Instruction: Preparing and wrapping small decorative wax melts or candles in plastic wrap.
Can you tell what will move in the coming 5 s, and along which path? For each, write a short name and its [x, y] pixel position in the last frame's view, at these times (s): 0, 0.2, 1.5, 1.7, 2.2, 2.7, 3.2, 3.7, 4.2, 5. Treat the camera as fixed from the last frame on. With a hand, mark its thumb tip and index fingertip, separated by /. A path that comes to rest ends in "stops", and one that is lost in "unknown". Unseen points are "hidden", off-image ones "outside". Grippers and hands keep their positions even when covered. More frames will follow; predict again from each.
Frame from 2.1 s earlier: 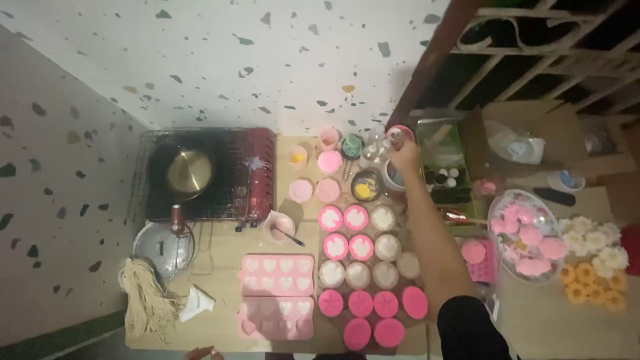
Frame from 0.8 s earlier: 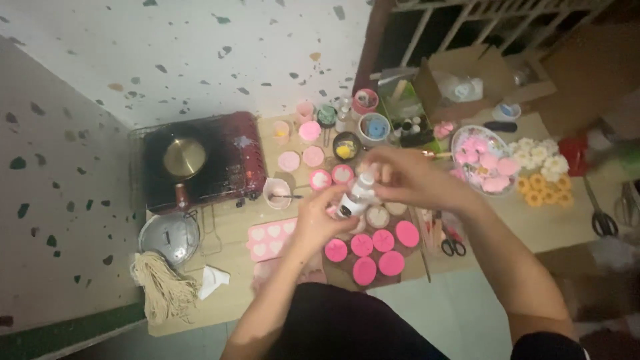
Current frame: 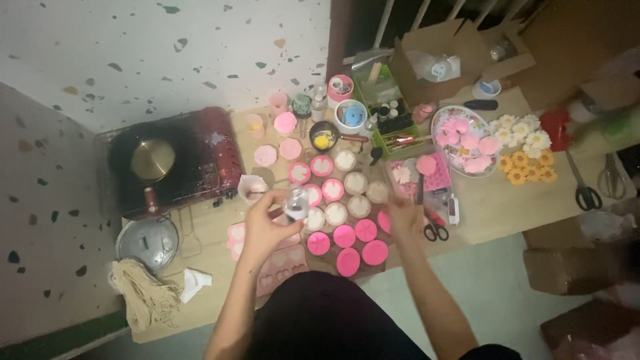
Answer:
small clear bottle with label: [296, 206] [290, 206] [234, 219] [231, 217] [213, 216] [215, 210] [210, 206] [208, 205] [210, 204] [205, 210]
clear plastic pipette: hidden hidden hidden [283, 152] [292, 162] [260, 189] [238, 196] [239, 193] [242, 189] [276, 174]
left hand: [302, 220]/[292, 196] [297, 222]/[283, 204] [246, 225]/[225, 218] [243, 224]/[222, 215] [225, 224]/[205, 209] [221, 222]/[202, 203] [214, 222]/[196, 200] [211, 219]/[194, 197] [212, 218]/[195, 197] [213, 220]/[193, 206]
right hand: [386, 199]/[386, 196] [381, 213]/[383, 214] [326, 140]/[323, 135] [291, 152]/[290, 149] [308, 154]/[305, 155] [291, 173]/[290, 174] [255, 188]/[257, 188] [253, 188]/[256, 185] [258, 183]/[259, 177] [290, 165]/[293, 165]

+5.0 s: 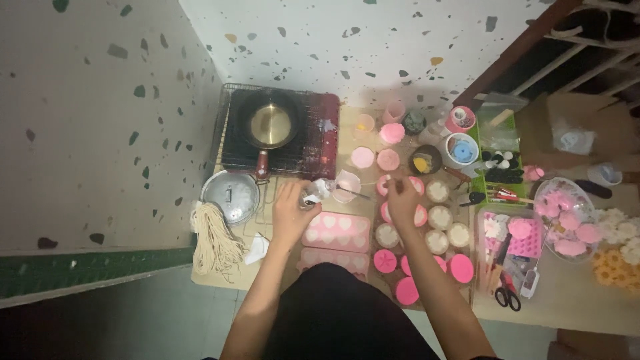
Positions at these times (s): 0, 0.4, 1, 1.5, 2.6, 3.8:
small clear bottle with label: [316, 193] [311, 195] [315, 194] [321, 190] [332, 190] [309, 196]
clear plastic pipette: [372, 183] [366, 184] [369, 183] [386, 186] [360, 189] [368, 186]
left hand: [318, 205]/[309, 186] [314, 206]/[303, 187] [317, 206]/[307, 186] [321, 203]/[314, 182] [329, 204]/[325, 181] [316, 206]/[304, 186]
right hand: [391, 180]/[392, 181] [376, 181]/[379, 183] [381, 182]/[384, 180] [419, 189]/[417, 183] [377, 192]/[378, 185] [379, 186]/[382, 185]

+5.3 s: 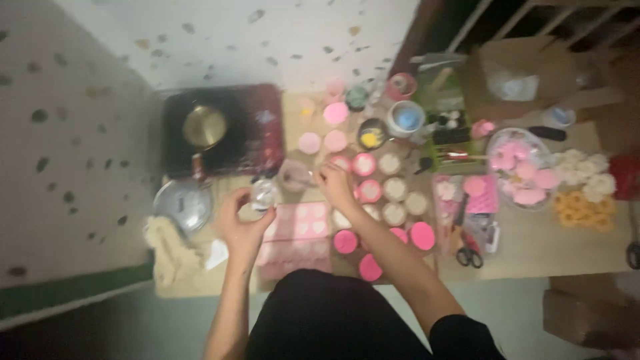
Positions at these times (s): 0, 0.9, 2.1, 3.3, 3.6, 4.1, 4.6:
small clear bottle with label: [263, 195] [304, 184] [303, 210] [369, 229] [370, 227] [380, 232] [381, 201]
small white bottle cap: hidden hidden hidden [398, 224] [398, 222] [410, 227] [398, 193]
left hand: [272, 206]/[252, 191] [319, 190]/[297, 177] [314, 220]/[293, 205] [367, 246]/[360, 221] [367, 245]/[359, 224] [377, 249]/[370, 226] [386, 216]/[377, 192]
right hand: [319, 173]/[321, 168] [489, 125]/[488, 129] [417, 238]/[420, 238] [410, 229]/[410, 218] [406, 232]/[407, 221] [406, 233]/[410, 215] [399, 202]/[397, 187]

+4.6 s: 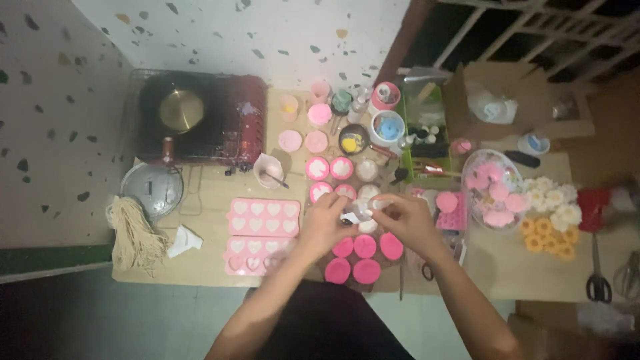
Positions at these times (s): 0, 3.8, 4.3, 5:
right hand: [373, 215]/[372, 200] outside/[485, 357] [598, 341]/[588, 338] outside

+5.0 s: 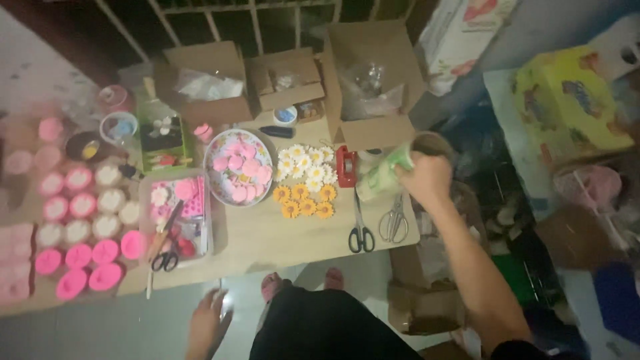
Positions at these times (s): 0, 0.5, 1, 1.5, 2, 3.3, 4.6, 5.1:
plastic wrap roll with green print: [399, 168] [403, 184] [344, 198] [291, 237] [279, 251] [269, 241] [270, 254] [261, 246]
left hand: [238, 310]/[234, 289] [301, 210]/[306, 201] [255, 220]/[252, 204] [229, 259]/[223, 249] [217, 270]/[210, 263] [219, 249]/[209, 245] [221, 243]/[217, 257] [255, 232]/[249, 224]
right hand: [396, 167]/[408, 157] [494, 147]/[491, 147] [430, 197]/[420, 187] [353, 237]/[350, 227] [329, 251]/[334, 249] [303, 230]/[302, 227] [299, 223]/[298, 225] [302, 229]/[299, 229]

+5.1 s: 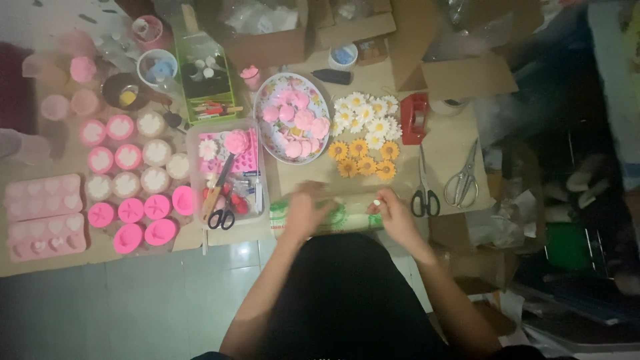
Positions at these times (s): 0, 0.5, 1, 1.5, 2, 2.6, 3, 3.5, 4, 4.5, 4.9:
orange wax sunflower: [386, 171] [386, 171] [388, 172] [398, 168] [388, 173] [357, 197] [355, 198] [358, 199] [358, 197] [350, 194] [349, 194]
long black-handled scissors: [424, 190] [424, 190] [424, 190] [424, 190] [424, 190] [424, 190] [424, 190] [424, 190] [424, 190] [424, 190] [427, 204]
left hand: [329, 204]/[321, 193] [370, 207]/[371, 204] [373, 204]/[376, 202] [368, 196]/[370, 193] [368, 192]/[371, 188] [371, 184]/[371, 184] [364, 177]/[364, 172] [357, 183]/[357, 181] [352, 190]/[354, 180] [348, 189]/[347, 187] [349, 189]/[347, 187]
right hand: [379, 202]/[376, 201] [396, 183]/[395, 181] [378, 178]/[393, 163] [396, 172]/[397, 165] [389, 174]/[389, 166] [368, 190]/[359, 186] [368, 192]/[358, 187] [360, 206]/[361, 180] [360, 204]/[360, 192] [396, 195]/[399, 189] [416, 219]/[425, 213]

